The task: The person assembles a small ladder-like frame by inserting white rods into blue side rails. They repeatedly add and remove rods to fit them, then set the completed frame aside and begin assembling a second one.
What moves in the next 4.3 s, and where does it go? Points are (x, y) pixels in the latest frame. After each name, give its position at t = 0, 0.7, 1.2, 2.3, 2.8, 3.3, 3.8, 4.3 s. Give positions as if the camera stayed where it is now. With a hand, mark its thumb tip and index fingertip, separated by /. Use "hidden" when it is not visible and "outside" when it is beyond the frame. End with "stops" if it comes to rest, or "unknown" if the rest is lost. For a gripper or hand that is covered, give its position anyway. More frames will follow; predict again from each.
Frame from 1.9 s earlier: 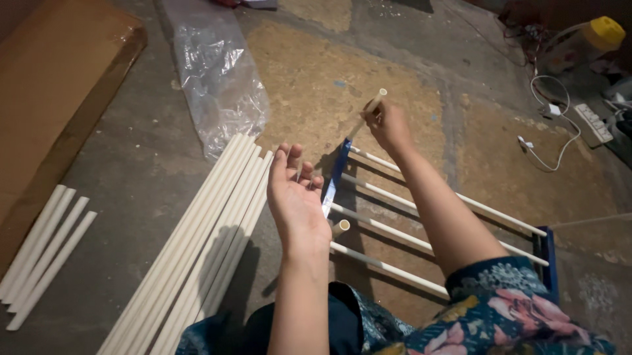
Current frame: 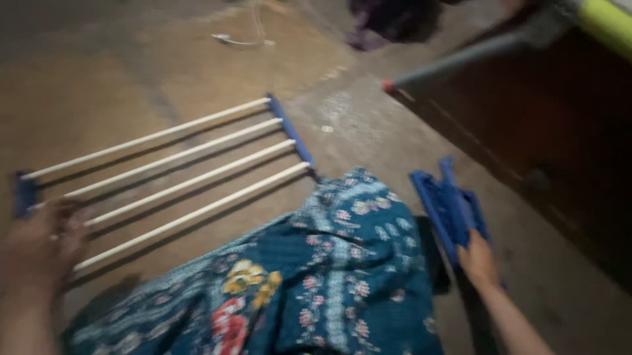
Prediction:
assembled blue and white rack frame: (173, 182) (171, 177) (177, 139) (168, 46) stops
blue plastic side rail: (439, 217) hidden hidden hidden (425, 206) (301, 191) (118, 169) (151, 192)
left hand: (76, 226)/(56, 213) (124, 262)/(111, 267) (111, 239)/(102, 223) (121, 221)/(121, 213) unknown
right hand: (458, 246)/(472, 228) (304, 135)/(303, 139) (294, 133)/(293, 137) (297, 109)/(299, 108) (438, 231)/(448, 217) (336, 146)/(338, 136) (109, 161)/(111, 147) (146, 183)/(149, 171)

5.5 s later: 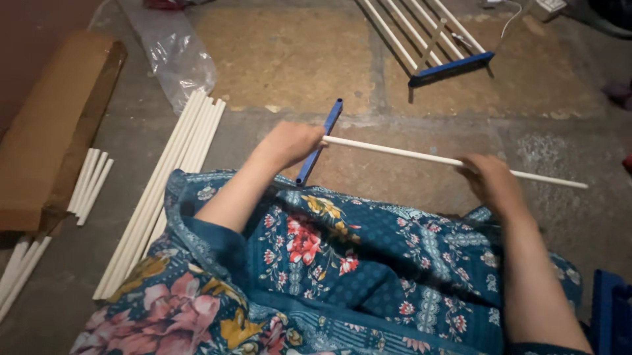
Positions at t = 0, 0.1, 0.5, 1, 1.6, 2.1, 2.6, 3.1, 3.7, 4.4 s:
blue plastic side rail: (320, 141) (320, 141) (317, 136) (332, 116) (334, 107) (330, 108) (308, 112) (308, 106) (305, 115) (309, 127)
long white rod: (449, 162) (467, 172) (488, 190) (468, 187) (462, 188) (448, 182) (417, 180) (432, 183) (415, 185) (416, 176)
left hand: (326, 148)/(314, 141) (342, 157)/(328, 150) (315, 157)/(302, 154) (320, 128)/(328, 140) (328, 131)/(332, 137) (329, 138)/(329, 143) (311, 139)/(308, 143) (307, 130)/(306, 139) (308, 138)/(302, 145) (206, 169)/(190, 155)
right hand: (453, 169)/(453, 159) (423, 172)/(423, 162) (404, 164)/(398, 152) (387, 169)/(380, 156) (379, 173)/(367, 160) (366, 173)/(359, 164) (377, 180)/(367, 167) (375, 177)/(370, 170) (378, 182)/(366, 170) (359, 232)/(355, 233)

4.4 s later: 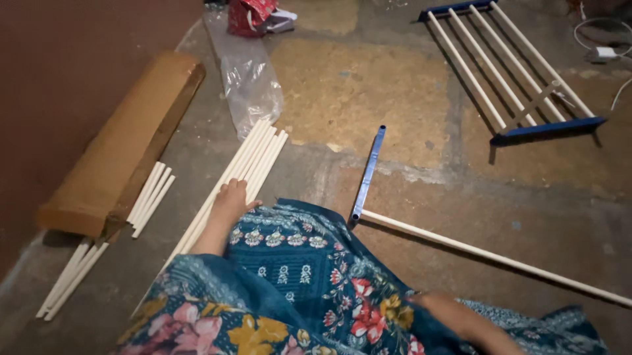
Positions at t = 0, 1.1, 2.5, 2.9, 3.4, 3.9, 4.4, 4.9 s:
long white rod: hidden (236, 154) (539, 239) (505, 230) (495, 233) (490, 235) (483, 234) (483, 234)
long white rod: hidden (215, 158) (292, 183) (332, 176) (329, 183) (334, 187) (331, 161) (339, 117)
left hand: (257, 205)/(244, 189) (315, 154)/(312, 156) (354, 156)/(341, 154) (368, 175)/(357, 177) (360, 186)/(349, 190) (364, 185)/(353, 188) (366, 145)/(359, 144) (366, 124)/(354, 126)
right hand: (415, 308)/(408, 306) (472, 245)/(482, 206) (470, 225)/(464, 213) (447, 215)/(442, 206) (441, 218)/(437, 210) (436, 218)/(432, 211) (373, 224)/(374, 196) (382, 329)/(367, 324)

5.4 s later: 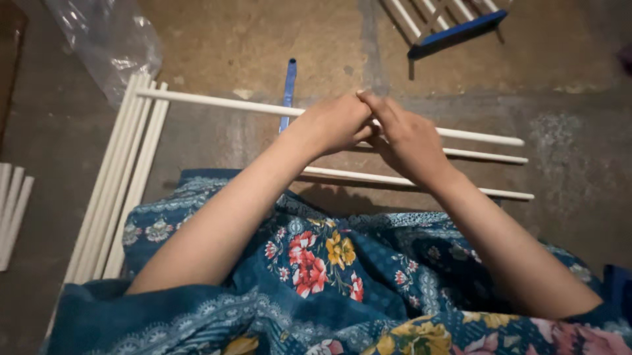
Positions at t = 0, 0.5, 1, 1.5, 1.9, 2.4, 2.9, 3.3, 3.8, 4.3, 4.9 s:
blue plastic side rail: (287, 104) (287, 104) (293, 132) (288, 121) (287, 120) (283, 116) (308, 128) stops
long white rod: (331, 116) (392, 106) (411, 104) (407, 112) (406, 106) (408, 107) (438, 141) stops
long white rod: hidden hidden hidden hidden hidden hidden (147, 165) (161, 179) outside outside (419, 93)
left hand: (370, 128)/(360, 124) (335, 110)/(334, 102) (285, 107)/(284, 111) (290, 101)/(293, 105) (289, 102)/(291, 108) (288, 104)/(289, 110) (173, 158)/(166, 141) (173, 172)/(178, 167) outside outside (518, 113)/(521, 95)
right hand: (369, 137)/(364, 98) (357, 118)/(344, 94) (364, 114)/(353, 101) (356, 121)/(349, 114) (357, 119)/(348, 110) (348, 117)/(343, 111) (463, 152)/(463, 139) (482, 171)/(480, 154) (326, 344)/(305, 292) outside (553, 127)/(578, 80)

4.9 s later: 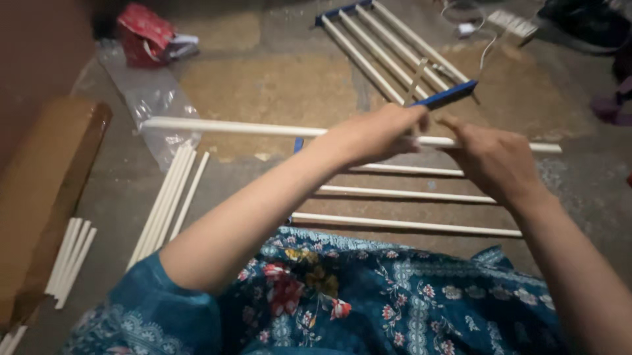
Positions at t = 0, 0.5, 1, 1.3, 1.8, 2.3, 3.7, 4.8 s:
blue plastic side rail: (297, 153) (297, 153) (291, 185) (291, 184) (291, 182) (289, 180) (231, 176) (231, 176)
long white rod: (351, 136) (407, 147) (383, 136) (380, 139) (375, 131) (374, 123) (331, 134) (331, 134)
blue plastic side rail: hidden hidden hidden hidden hidden hidden outside (523, 176)
left hand: (410, 142)/(411, 130) (345, 146)/(344, 136) (294, 144)/(295, 146) stops
right hand: (445, 150)/(448, 119) (385, 160)/(373, 146) (363, 154)/(357, 146) (362, 158)/(355, 151) (358, 152)/(355, 149) (358, 146)/(353, 143) outside (545, 174)/(530, 173)

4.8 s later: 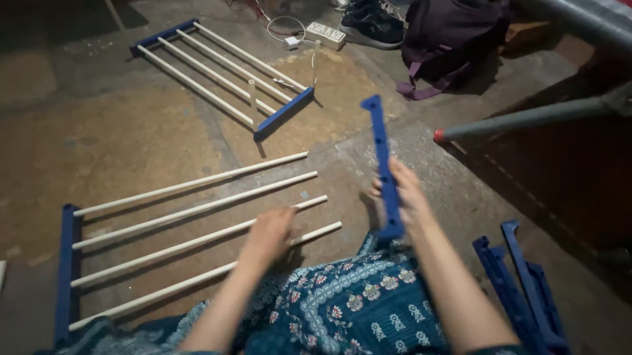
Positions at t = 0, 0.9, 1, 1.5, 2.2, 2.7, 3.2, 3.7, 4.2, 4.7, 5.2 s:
long white rod: (209, 275) (220, 272) (220, 271) (221, 270) (216, 271) (219, 274) (219, 270) (222, 269) stops
long white rod: (201, 241) (201, 241) (201, 241) (201, 241) (201, 241) (201, 241) (201, 241) (201, 241) (214, 231) (212, 238) (216, 236)
blue plastic side rail: (384, 168) (347, 180) (345, 179) (344, 181) (333, 179) (337, 183) stops
left hand: (293, 229)/(291, 211) (309, 235)/(305, 233) (309, 234)/(305, 232) (308, 234)/(305, 232) (308, 235)/(307, 233) (311, 237)/(307, 238) (310, 237)/(308, 234) (311, 236)/(309, 235) (290, 220)/(288, 207) (270, 223)/(278, 211) (271, 222)/(279, 210)
right hand: (398, 163)/(388, 164) (348, 175)/(348, 163) (347, 175)/(347, 163) (343, 176)/(340, 169) (333, 178)/(330, 167) (331, 184)/(332, 171) (332, 183)/(330, 171) (333, 183)/(334, 171) (338, 193)/(339, 196) stops

